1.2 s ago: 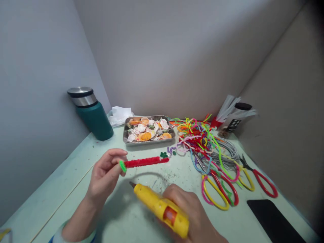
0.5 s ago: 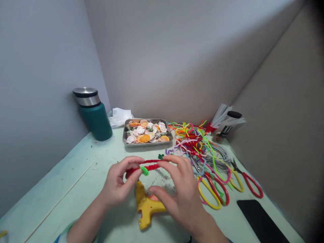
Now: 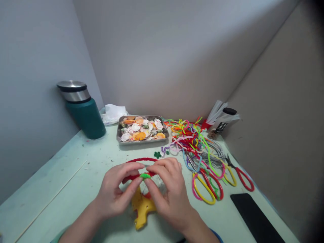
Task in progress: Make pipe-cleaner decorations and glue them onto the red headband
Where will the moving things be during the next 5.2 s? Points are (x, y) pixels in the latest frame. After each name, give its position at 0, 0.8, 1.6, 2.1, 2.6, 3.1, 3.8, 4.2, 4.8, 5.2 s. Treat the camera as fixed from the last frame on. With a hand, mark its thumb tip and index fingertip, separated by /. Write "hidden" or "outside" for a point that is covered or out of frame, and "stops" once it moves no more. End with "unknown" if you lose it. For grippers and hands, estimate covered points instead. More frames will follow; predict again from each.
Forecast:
red headband with green decoration: (138, 175) (143, 168) (147, 180) (144, 197) (142, 209) (145, 182) (159, 165) (156, 168) (157, 186) (165, 192)
left hand: (137, 180)/(142, 166) (141, 180)/(148, 178) (137, 167)/(140, 159) (133, 158)/(135, 151) (132, 161)/(135, 157) (134, 164)/(140, 154) (141, 170)/(146, 164) (142, 174)/(142, 180) (137, 158)/(144, 154) (141, 169)/(148, 162)
right hand: (150, 180)/(148, 172) (152, 178)/(151, 181) (159, 172)/(162, 157) (160, 166)/(159, 164) (157, 170)/(155, 168) (166, 159)/(162, 159) (167, 162)/(161, 159) (166, 163)/(161, 159) (169, 157)/(164, 160) (171, 161)/(165, 166)

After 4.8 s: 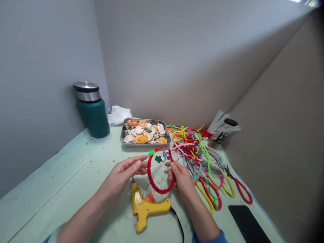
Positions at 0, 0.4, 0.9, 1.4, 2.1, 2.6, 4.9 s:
yellow hot glue gun: (143, 207) (143, 207) (143, 207) (143, 207) (139, 193) (123, 177) (99, 168)
red headband with green decoration: (157, 190) (163, 196) (168, 207) (159, 174) (163, 171) (161, 171) (160, 182)
left hand: (142, 160)/(148, 157) (143, 171)/(151, 165) (148, 185)/(158, 186) (142, 171)/(148, 167) (159, 222)/(168, 218) (138, 199)/(148, 193) (150, 188)/(151, 191)
right hand: (171, 162)/(165, 165) (172, 166)/(166, 171) (172, 172)/(166, 174) (175, 169)/(170, 162) (174, 167)/(173, 159) (175, 166)/(173, 159) (170, 168)/(168, 166)

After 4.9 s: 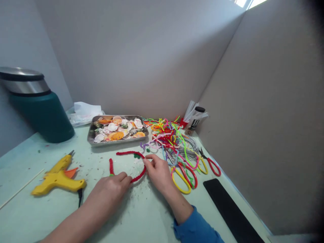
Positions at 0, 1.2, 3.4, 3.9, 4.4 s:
left hand: (126, 184)/(128, 188) (124, 191)/(134, 186) unknown
right hand: (147, 159)/(145, 158) (179, 139)/(179, 144) (174, 128)/(175, 129) (184, 113)/(183, 115) (183, 111)/(182, 113)

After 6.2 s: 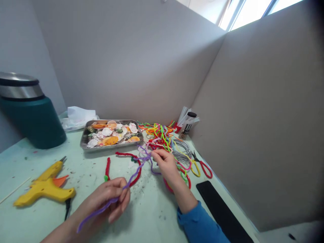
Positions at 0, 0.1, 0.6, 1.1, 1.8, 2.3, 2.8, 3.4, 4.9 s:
purple pipe cleaner: (123, 189) (130, 192) (135, 179) (138, 188) stops
left hand: (128, 190)/(122, 202) (131, 194)/(131, 204) (135, 184)/(135, 196) (139, 191)/(138, 208) (142, 195)/(140, 210) (142, 196)/(141, 210) (142, 197)/(140, 211) stops
right hand: (152, 154)/(149, 156) (146, 159)/(143, 161) (160, 150)/(157, 148) (172, 142)/(173, 145) (184, 121)/(182, 122) (170, 130)/(173, 131) (174, 128)/(174, 129) (176, 123)/(175, 124) (161, 142)/(160, 143)

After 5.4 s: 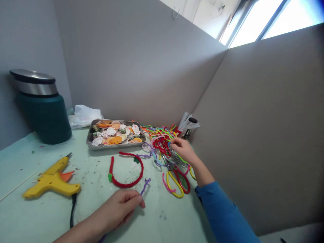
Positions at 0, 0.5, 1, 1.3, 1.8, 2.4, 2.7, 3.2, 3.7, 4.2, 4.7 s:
purple pipe cleaner: (144, 189) (151, 174) (156, 156) stops
short blue pipe cleaner piece: (170, 144) (168, 171) (148, 177) (139, 188) (138, 189) (139, 194) (139, 192) (137, 186) stops
left hand: (146, 195)/(144, 209) (177, 152)/(172, 146) (150, 174)/(147, 179) (143, 181)/(137, 187) (139, 184)/(136, 190) (140, 193)/(138, 200) (139, 188)/(137, 195) (141, 187)/(138, 190) stops
right hand: (173, 145)/(171, 147) (169, 171)/(170, 172) (151, 176)/(149, 180) (154, 170)/(151, 168) (140, 184)/(140, 187) (140, 196)/(143, 200) (141, 192)/(142, 196) (138, 185)/(141, 190) (141, 189)/(136, 189) stops

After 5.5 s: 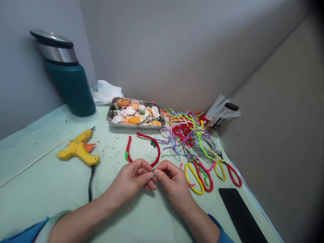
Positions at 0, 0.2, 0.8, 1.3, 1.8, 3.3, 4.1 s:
right hand: (155, 171)/(156, 175) (155, 170)/(156, 173) (157, 174)/(151, 175) (157, 171)/(156, 178) (158, 172)/(152, 170) (157, 169)/(152, 168) (156, 172)/(157, 177)

